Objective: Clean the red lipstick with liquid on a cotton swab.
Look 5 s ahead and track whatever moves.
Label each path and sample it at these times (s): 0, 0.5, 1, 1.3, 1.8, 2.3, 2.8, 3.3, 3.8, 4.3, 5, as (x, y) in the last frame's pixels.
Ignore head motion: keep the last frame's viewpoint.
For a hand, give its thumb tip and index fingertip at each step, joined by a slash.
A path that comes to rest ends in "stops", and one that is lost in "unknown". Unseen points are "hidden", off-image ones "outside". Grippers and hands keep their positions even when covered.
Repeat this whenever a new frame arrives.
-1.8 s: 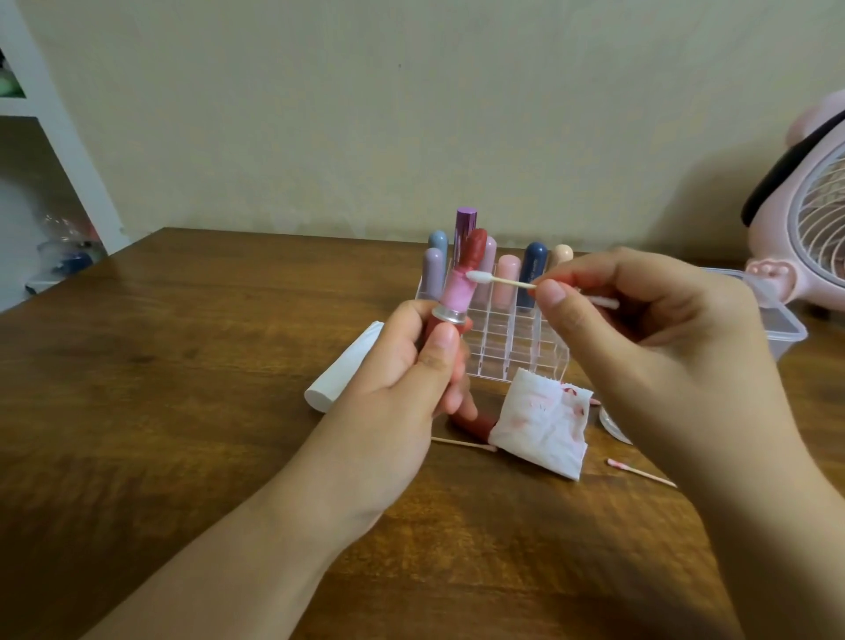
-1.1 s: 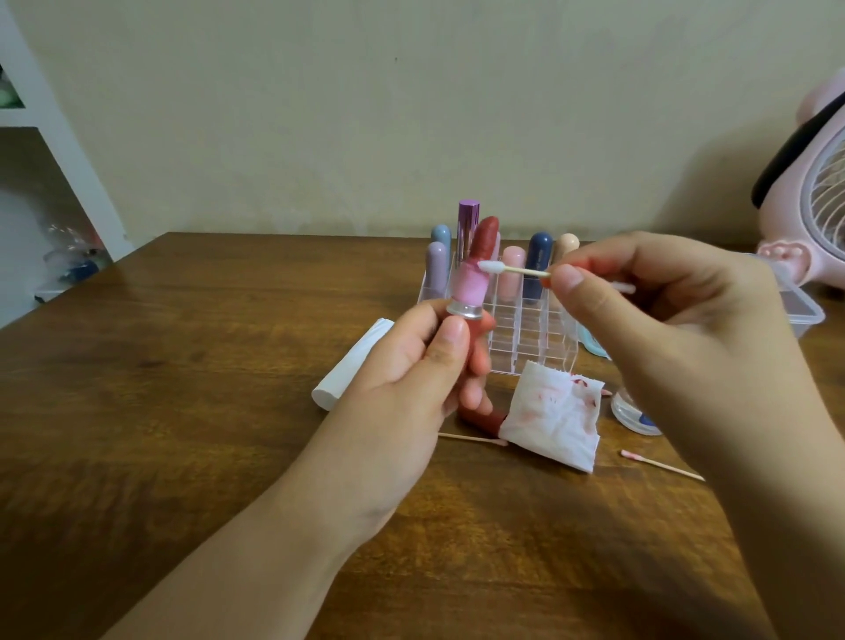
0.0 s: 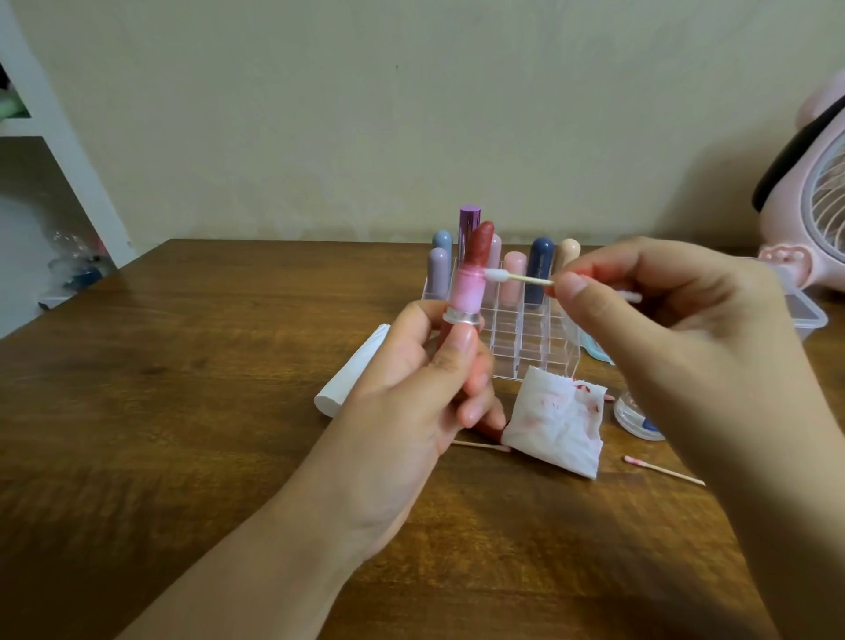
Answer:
cotton swab: (560, 285) (553, 287) (566, 286) (565, 286) (572, 281) (559, 286) (567, 287) (569, 284) (576, 279) (551, 309) (560, 284)
left hand: (472, 330)/(496, 326) (480, 335)/(514, 326) (480, 335)/(507, 330) (481, 333)/(513, 324) (472, 329)/(520, 336) (481, 333)/(501, 332) (482, 331)/(506, 327) (469, 321)/(532, 345) stops
right hand: (549, 282)/(542, 299) (543, 285)/(537, 298) (551, 279)/(552, 301) (542, 282)/(546, 305) (559, 277)/(553, 297) (533, 283)/(544, 301) (547, 281)/(552, 300) (556, 280)/(550, 298) (565, 272)/(554, 291) (545, 307)/(542, 330) (551, 288)/(546, 307)

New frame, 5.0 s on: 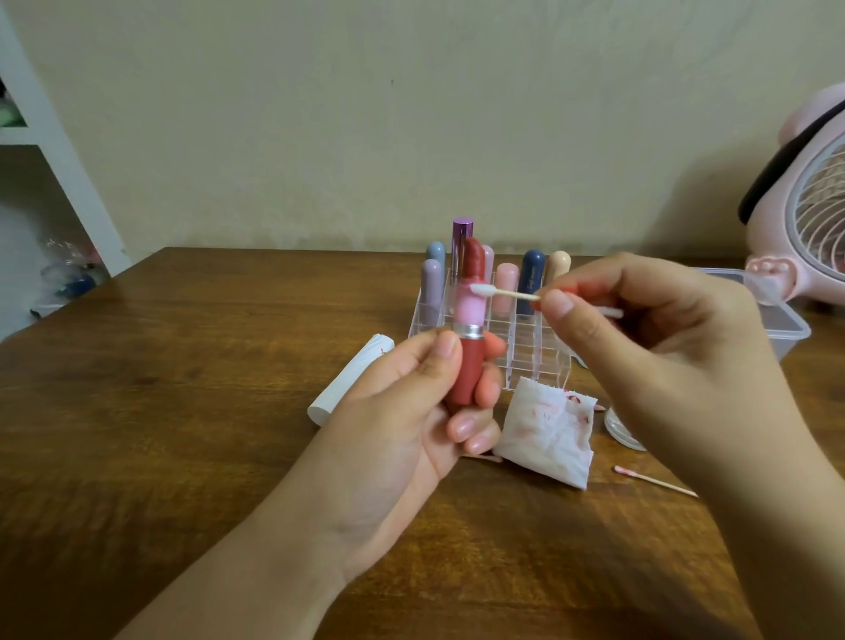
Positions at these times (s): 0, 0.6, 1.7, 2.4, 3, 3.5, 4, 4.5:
cotton swab: (547, 300) (546, 319) (543, 317) (553, 298) (552, 302) (554, 299) (550, 302) (544, 312)
left hand: (466, 335)/(516, 355) (470, 345)/(510, 342) (478, 354)/(500, 341) (483, 355)/(518, 342) (492, 343)/(516, 341) (493, 363)/(509, 338) (487, 359)/(515, 344) (485, 357)/(504, 340)
right hand: (538, 303)/(534, 321) (536, 321)/(534, 343) (528, 313)/(533, 333) (554, 291)/(542, 302) (537, 285)/(540, 310) (544, 291)/(538, 313) (539, 290)/(538, 313) (535, 302)/(534, 324)

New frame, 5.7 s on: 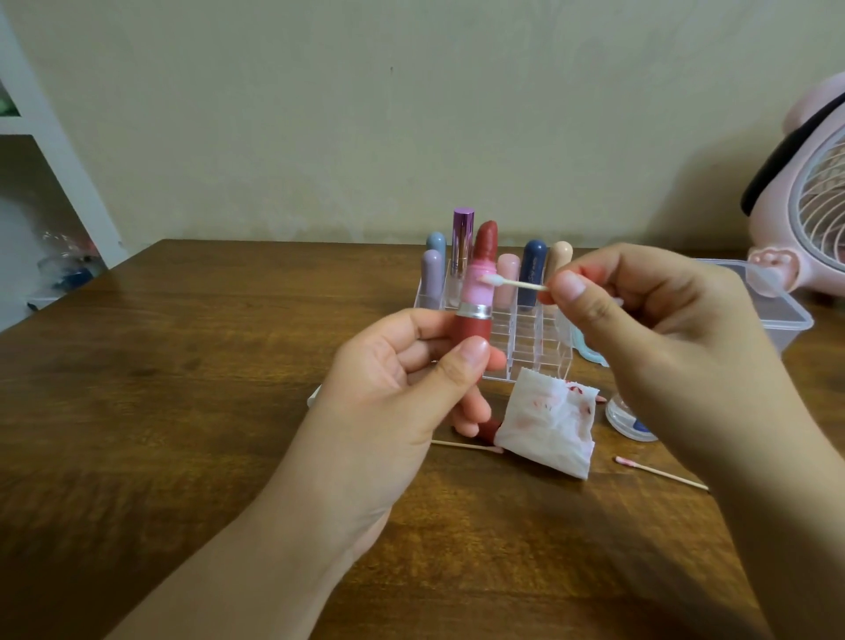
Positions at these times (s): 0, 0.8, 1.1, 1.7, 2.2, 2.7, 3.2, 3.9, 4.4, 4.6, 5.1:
red lipstick: (475, 305) (451, 303) (454, 306) (453, 305) (446, 304) (448, 301) (464, 295) (467, 302) (464, 298) (472, 308) (466, 304)
cotton swab: (552, 289) (526, 313) (514, 314) (516, 306) (527, 302) (527, 306) (528, 309) (527, 307) (542, 301) (514, 308) (529, 303)
left hand: (496, 352)/(497, 319) (478, 339)/(448, 319) (472, 345)/(441, 333) (449, 346)/(424, 327) (452, 338)/(428, 322) (467, 337)/(432, 318) (485, 339)/(465, 313) (479, 334)/(509, 318) (461, 321)/(516, 335) (478, 332)/(517, 328) (469, 326)/(502, 336)
right hand: (560, 282)/(535, 307) (519, 302)/(517, 324) (506, 307)/(511, 333) (509, 301)/(513, 329) (520, 295)/(521, 322) (520, 299)/(519, 320) (523, 301)/(516, 321) (531, 298)/(529, 317) (541, 293)/(528, 308) (511, 300)/(512, 322) (526, 302)/(520, 309)

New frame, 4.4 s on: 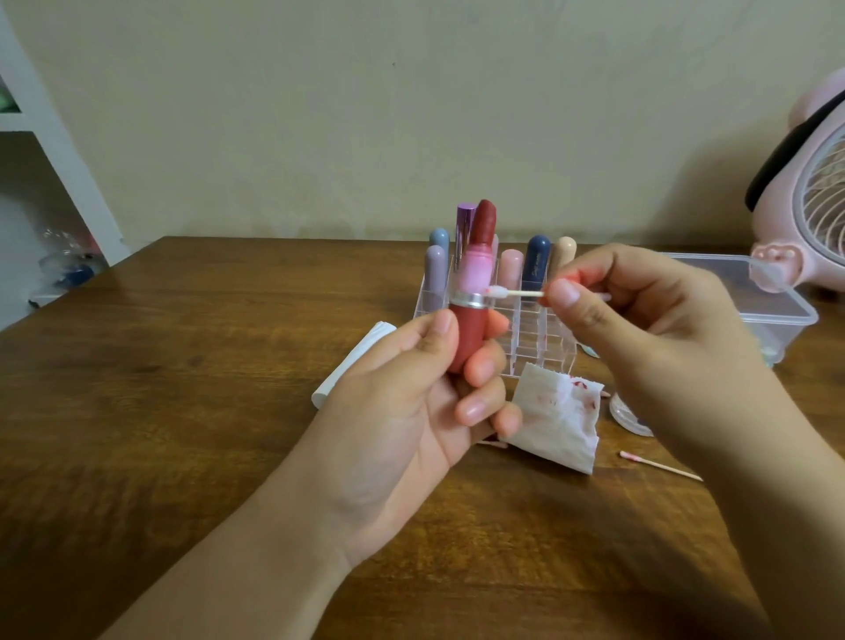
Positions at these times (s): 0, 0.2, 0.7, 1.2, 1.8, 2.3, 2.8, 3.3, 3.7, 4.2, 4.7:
cotton swab: (549, 294) (521, 301) (536, 296) (544, 296) (527, 304) (552, 295) (557, 300) (554, 301) (557, 299) (527, 315) (523, 324)
left hand: (468, 314)/(524, 328) (485, 325)/(524, 322) (476, 319)/(509, 330) (472, 316)/(506, 329) (480, 324)/(519, 322) (482, 320)/(523, 328) (469, 307)/(537, 334) (480, 316)/(512, 331) (473, 312)/(534, 337) (479, 321)/(528, 331) (483, 339)/(454, 330)
right hand: (549, 286)/(534, 302) (518, 294)/(519, 315) (533, 295)/(527, 302) (538, 297)/(535, 307) (523, 307)/(525, 318) (544, 295)/(540, 307) (543, 299)/(542, 310) (543, 300)/(542, 315) (546, 297)/(546, 315) (523, 315)/(525, 332) (514, 330)/(526, 346)

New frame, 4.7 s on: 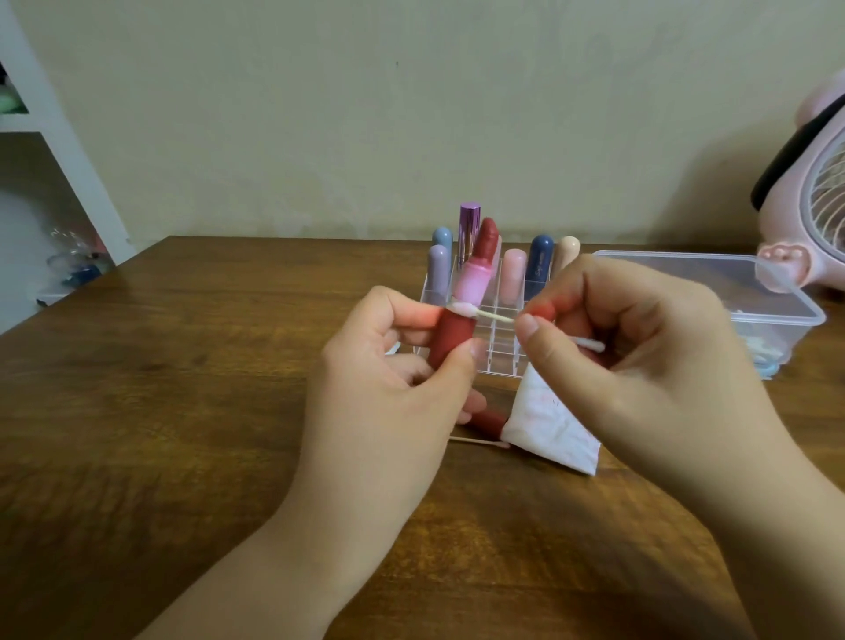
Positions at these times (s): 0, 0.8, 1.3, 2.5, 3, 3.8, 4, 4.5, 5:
red lipstick: (466, 300) (472, 287) (479, 287) (446, 365) stops
cotton swab: (526, 325) (544, 300) (547, 302) (586, 322) (591, 313) (604, 288) (583, 312) (571, 316) (557, 340)
red lipstick cap: (486, 422) (486, 422) (486, 422) (486, 422) (486, 422) (460, 326) (453, 325) (450, 326) (439, 330)
left hand: (485, 339)/(456, 330) (469, 321)/(506, 312) (470, 309)/(529, 324) (456, 378)/(444, 372) (487, 403)/(503, 354) (455, 331)/(469, 314) (448, 321)/(469, 316) (442, 322)/(462, 305) (432, 320)/(459, 312)
right hand: (516, 331)/(528, 346) (523, 304)/(526, 320) (523, 300)/(525, 320) (552, 291)/(547, 312) (558, 287)/(554, 307) (561, 297)/(557, 302) (540, 321)/(540, 328) (529, 321)/(523, 332) (515, 344)/(504, 359)

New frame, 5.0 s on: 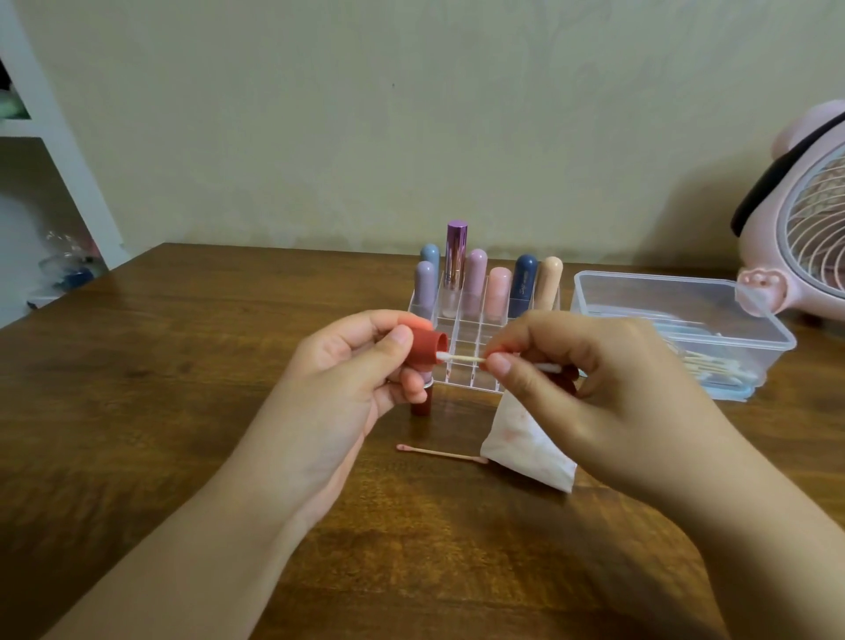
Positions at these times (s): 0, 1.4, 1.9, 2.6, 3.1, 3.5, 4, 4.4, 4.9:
red lipstick: (425, 380) (425, 380) (419, 376) (474, 349) (496, 348) (508, 361) (496, 415) (487, 375) (430, 333)
cotton swab: (500, 363) (466, 427) (466, 442) stops
red lipstick cap: (417, 346) (385, 405) stops
left hand: (411, 335)/(438, 328) (408, 389)/(386, 399) (442, 389)/(420, 369) (498, 401)/(512, 367) (509, 422)/(502, 369) (505, 401)/(545, 384) (492, 435)/(505, 433) (490, 397)/(527, 385) (427, 374)/(449, 349)
right hand: (488, 362)/(478, 375) (468, 411)/(482, 422) (454, 388)/(468, 398) (462, 354)/(442, 359) (499, 343)/(460, 356) (509, 338)/(454, 351) (504, 364)/(440, 386) (501, 331)/(439, 350) (475, 340)/(441, 308)

